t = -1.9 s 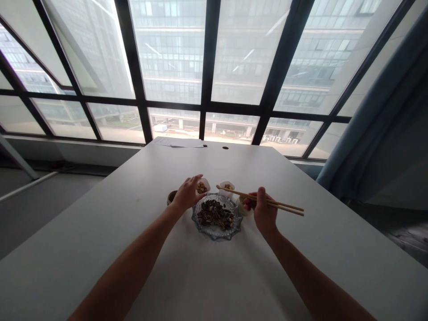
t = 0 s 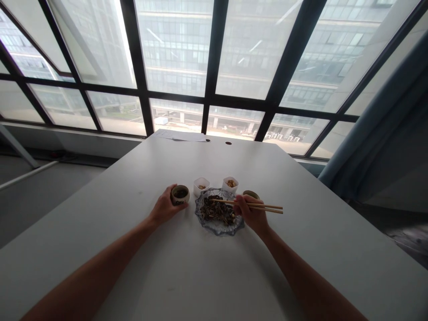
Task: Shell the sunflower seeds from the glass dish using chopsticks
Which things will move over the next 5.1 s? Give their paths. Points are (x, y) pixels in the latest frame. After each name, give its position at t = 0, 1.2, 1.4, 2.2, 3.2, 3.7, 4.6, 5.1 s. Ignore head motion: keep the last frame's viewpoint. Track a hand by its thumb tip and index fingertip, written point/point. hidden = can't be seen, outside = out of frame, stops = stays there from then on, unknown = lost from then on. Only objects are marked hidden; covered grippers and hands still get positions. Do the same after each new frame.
pair of wooden chopsticks: (248, 205) (248, 207) (245, 209) (246, 218) (246, 218) (246, 215) (290, 193) (293, 196)
left hand: (187, 203)/(178, 185) (189, 207)/(182, 186) (189, 208)/(182, 187) (189, 205)/(182, 186) (188, 205)/(181, 186) (188, 205)/(181, 186) (253, 209)/(250, 185) (250, 209)/(256, 185)
right hand: (236, 195)/(235, 205) (232, 199)/(235, 213) (226, 205)/(233, 217) (227, 211)/(238, 225) (226, 213)/(236, 226) (227, 210)/(238, 225) (290, 179)/(285, 191) (296, 186)/(282, 193)

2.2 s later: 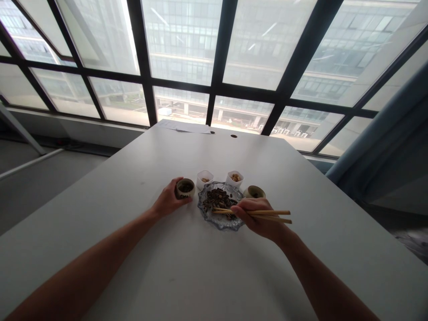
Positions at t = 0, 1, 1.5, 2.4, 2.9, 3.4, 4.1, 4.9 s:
pair of wooden chopsticks: (252, 214) (251, 214) (252, 212) (298, 190) (301, 193) (302, 188) (272, 195) (292, 186)
left hand: (191, 198)/(185, 178) (191, 197)/(184, 178) (191, 197)/(184, 178) (257, 205)/(255, 181) (254, 205)/(261, 181) (254, 203)/(254, 180) (190, 191)/(189, 180) (188, 195)/(180, 178)
right hand: (232, 207)/(243, 221) (231, 208)/(240, 222) (232, 205)/(242, 221) (299, 176)/(293, 188) (305, 184)/(289, 190) (317, 173)/(293, 186) (256, 188)/(257, 200) (297, 171)/(289, 185)

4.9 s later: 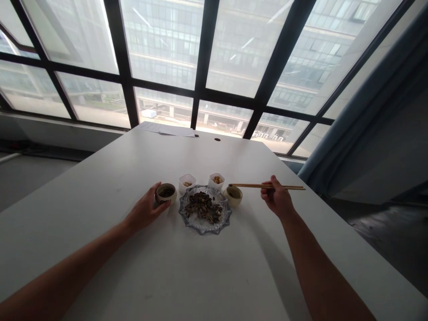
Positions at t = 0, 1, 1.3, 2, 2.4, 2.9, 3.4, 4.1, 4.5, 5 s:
pair of wooden chopsticks: (267, 186) (246, 196) (244, 198) (242, 201) (267, 188) (273, 188) (243, 199) (251, 198) (272, 188) (257, 200)
right hand: (271, 173)/(265, 186) (235, 189)/(234, 197) (231, 193)/(232, 203) (227, 197)/(229, 207) (267, 173)/(258, 185) (275, 175)/(263, 187) (230, 193)/(234, 206) (240, 189)/(238, 200) (271, 175)/(263, 187) (241, 192)/(243, 205)

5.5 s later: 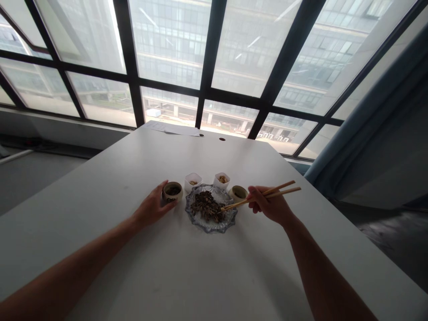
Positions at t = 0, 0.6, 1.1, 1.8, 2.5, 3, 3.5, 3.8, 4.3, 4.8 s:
pair of wooden chopsticks: (261, 198) (271, 187) (272, 186) (265, 188) (249, 194) (251, 193) (213, 183) (243, 186) (248, 203) (239, 209)
left hand: (176, 201)/(169, 181) (175, 200)/(168, 181) (224, 184)/(219, 165) (228, 187)/(228, 165) (176, 187)/(174, 177) (177, 200)/(170, 179) (178, 203)/(174, 181) stops
right hand: (249, 186)/(248, 199) (273, 173)/(261, 184) (278, 175)/(263, 182) (267, 178)/(254, 184) (241, 186)/(237, 198) (251, 181)/(243, 192) (208, 172)/(206, 185) (238, 171)/(231, 186) (234, 193)/(234, 205) (224, 204)/(227, 213)

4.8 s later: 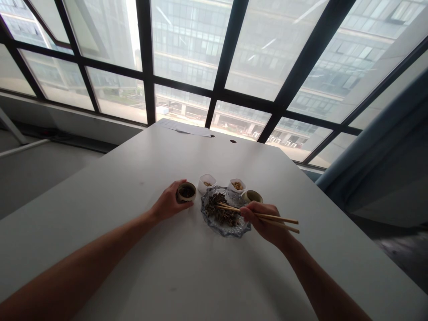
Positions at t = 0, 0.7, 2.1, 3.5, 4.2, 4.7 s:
pair of wooden chopsticks: (257, 216) (255, 212) (298, 202) (280, 212) (307, 201) (303, 203)
left hand: (192, 202)/(188, 181) (192, 202)/(188, 181) (253, 211)/(254, 187) (191, 185)/(189, 177) (190, 198)/(183, 180) (190, 201)/(183, 179)
right hand: (242, 209)/(243, 218) (239, 205)/(241, 214) (304, 189)/(295, 199) (263, 205)/(267, 218) (302, 185)/(290, 197) (289, 191)/(283, 203)

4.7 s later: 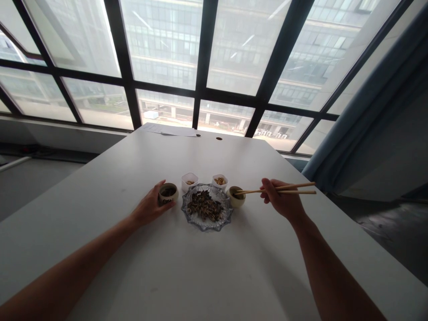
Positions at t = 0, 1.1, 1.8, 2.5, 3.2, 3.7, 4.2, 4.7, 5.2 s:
pair of wooden chopsticks: (276, 190) (256, 201) (258, 196) (240, 189) (239, 197) (232, 199) (237, 193) (232, 199) (240, 189)
ceramic cup with dark markings: (168, 193) (169, 195) (170, 197) (171, 195) (170, 195) (169, 194) (167, 191) (160, 186) (160, 186)
left hand: (174, 201)/(166, 181) (175, 204)/(169, 182) (174, 206)/(171, 185) (175, 205)/(171, 184) (175, 203)/(169, 183) (175, 203)/(168, 183) (173, 195)/(167, 177) (195, 184)/(191, 169) (192, 184)/(193, 167)
right hand: (261, 180)/(260, 192) (240, 194)/(244, 208) (247, 184)/(245, 195) (231, 176)/(227, 191) (227, 186)/(226, 198) (221, 190)/(221, 202) (230, 182)/(227, 194) (219, 193)/(222, 205) (241, 175)/(233, 188)

